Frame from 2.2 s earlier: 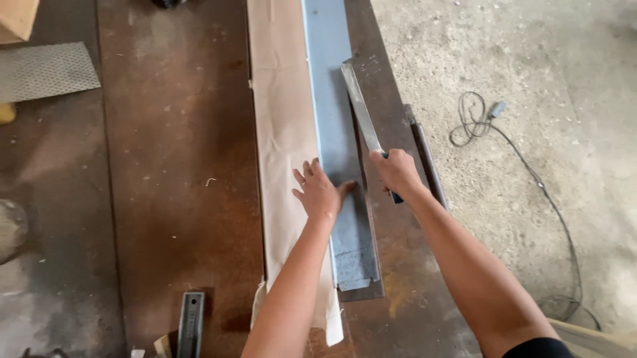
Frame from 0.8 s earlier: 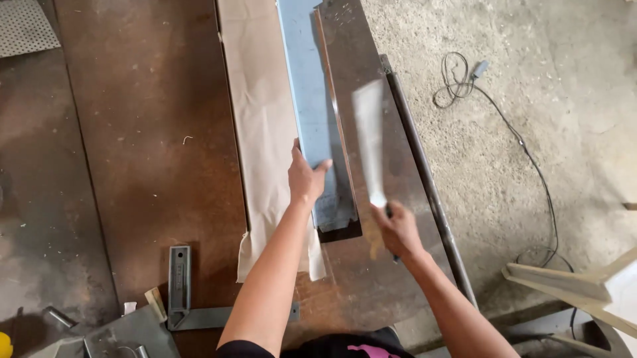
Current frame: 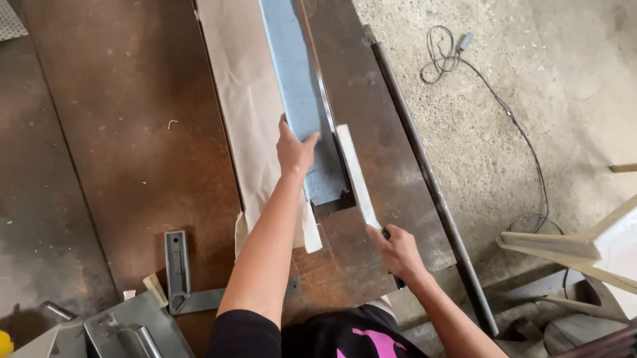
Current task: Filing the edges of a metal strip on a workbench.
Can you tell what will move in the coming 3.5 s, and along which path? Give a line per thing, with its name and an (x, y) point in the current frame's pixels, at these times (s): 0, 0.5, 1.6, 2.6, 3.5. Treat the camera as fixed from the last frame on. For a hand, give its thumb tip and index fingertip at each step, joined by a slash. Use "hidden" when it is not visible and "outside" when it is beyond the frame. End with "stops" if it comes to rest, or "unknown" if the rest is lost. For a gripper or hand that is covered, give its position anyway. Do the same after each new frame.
flat metal file with dark handle: (365, 204) (386, 190) (369, 177) (356, 134) (334, 85)
left hand: (318, 135)/(286, 117) (321, 134)/(287, 116) (326, 149)/(309, 105) (330, 174)/(316, 107) (329, 181)/(316, 118)
right hand: (367, 229)/(382, 248) (385, 230)/(392, 229) (361, 218)/(365, 217) (351, 175)/(358, 194) (332, 114)/(339, 135)

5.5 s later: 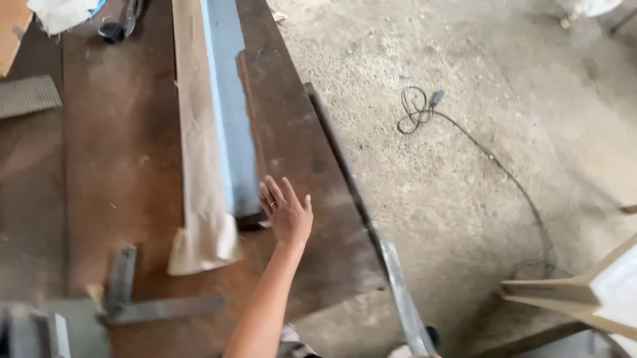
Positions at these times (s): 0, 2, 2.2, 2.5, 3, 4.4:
flat metal file with dark handle: hidden (400, 50) (361, 11) outside (167, 29) (147, 33)
long blue and brown folded metal strip with cloth lining: (219, 104) (219, 104) (219, 104) (219, 104) (219, 104) (207, 19)

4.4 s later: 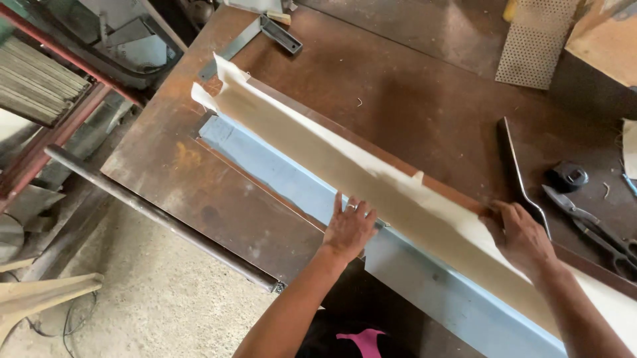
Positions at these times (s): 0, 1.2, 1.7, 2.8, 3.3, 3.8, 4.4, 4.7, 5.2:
long blue and brown folded metal strip with cloth lining: (393, 224) (297, 309) (342, 304) stops
long dark steel bar: (468, 204) (468, 204) (395, 267) (422, 261) (445, 191) (457, 187) (452, 198) (462, 197) (462, 191)
black tape measure: (568, 176) (568, 176) (568, 176) (568, 176) (568, 176) (568, 176) (582, 166) (448, 246) (451, 245)
left hand: (374, 231)/(371, 212) (276, 317)/(273, 313) (312, 228)/(292, 228) (375, 208)/(351, 214) (391, 134)/(363, 144) (394, 134)/(353, 137) (462, 157)/(442, 156) (466, 157)/(446, 156) (468, 153)/(452, 153)
right hand: (486, 222)/(492, 206) (352, 339)/(359, 343) outside (623, 309)/outside unknown

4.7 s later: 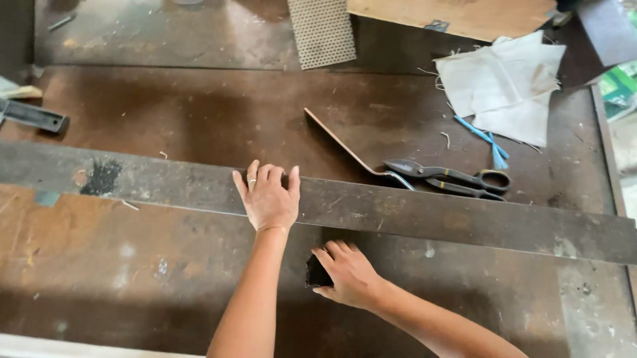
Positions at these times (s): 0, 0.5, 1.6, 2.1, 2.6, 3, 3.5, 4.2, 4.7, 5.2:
flat metal file with dark handle: (360, 161) (360, 161) (356, 176) (275, 282) outside outside stops
long blue and brown folded metal strip with cloth lining: (70, 350) (70, 350) (70, 350) (70, 350) (70, 350) outside outside outside outside outside
long dark steel bar: (323, 203) (320, 197) (303, 197) (284, 181) stops
tin snips: (448, 178) (443, 171) (411, 191) (327, 293) (258, 338) (277, 355) stops
left hand: (298, 170)/(283, 174) (297, 166)/(285, 170) (282, 165)/(278, 161) (141, 271)/(150, 260) outside outside outside outside outside outside
right hand: (320, 292)/(316, 251) (425, 182)/(430, 162) (387, 193)/(397, 189) (316, 287)/(320, 282) (287, 345)/(298, 323) outside outside outside outside outside

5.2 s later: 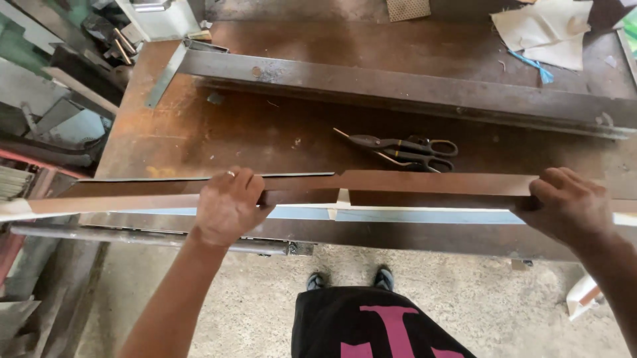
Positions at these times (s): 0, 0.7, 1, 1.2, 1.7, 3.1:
long blue and brown folded metal strip with cloth lining: (341, 194) (344, 189) (342, 192) (340, 193) (337, 195) (333, 210)
left hand: (273, 184)/(254, 189) (260, 188)/(260, 200) (289, 188)/(258, 187) (288, 187)/(255, 181) (294, 195)/(267, 183) (282, 209)/(249, 201)
right hand: (514, 197)/(541, 200) (490, 210)/(499, 179) (490, 194)/(507, 188) (490, 194)/(516, 198) (478, 209)/(500, 212) (497, 217)/(517, 214)

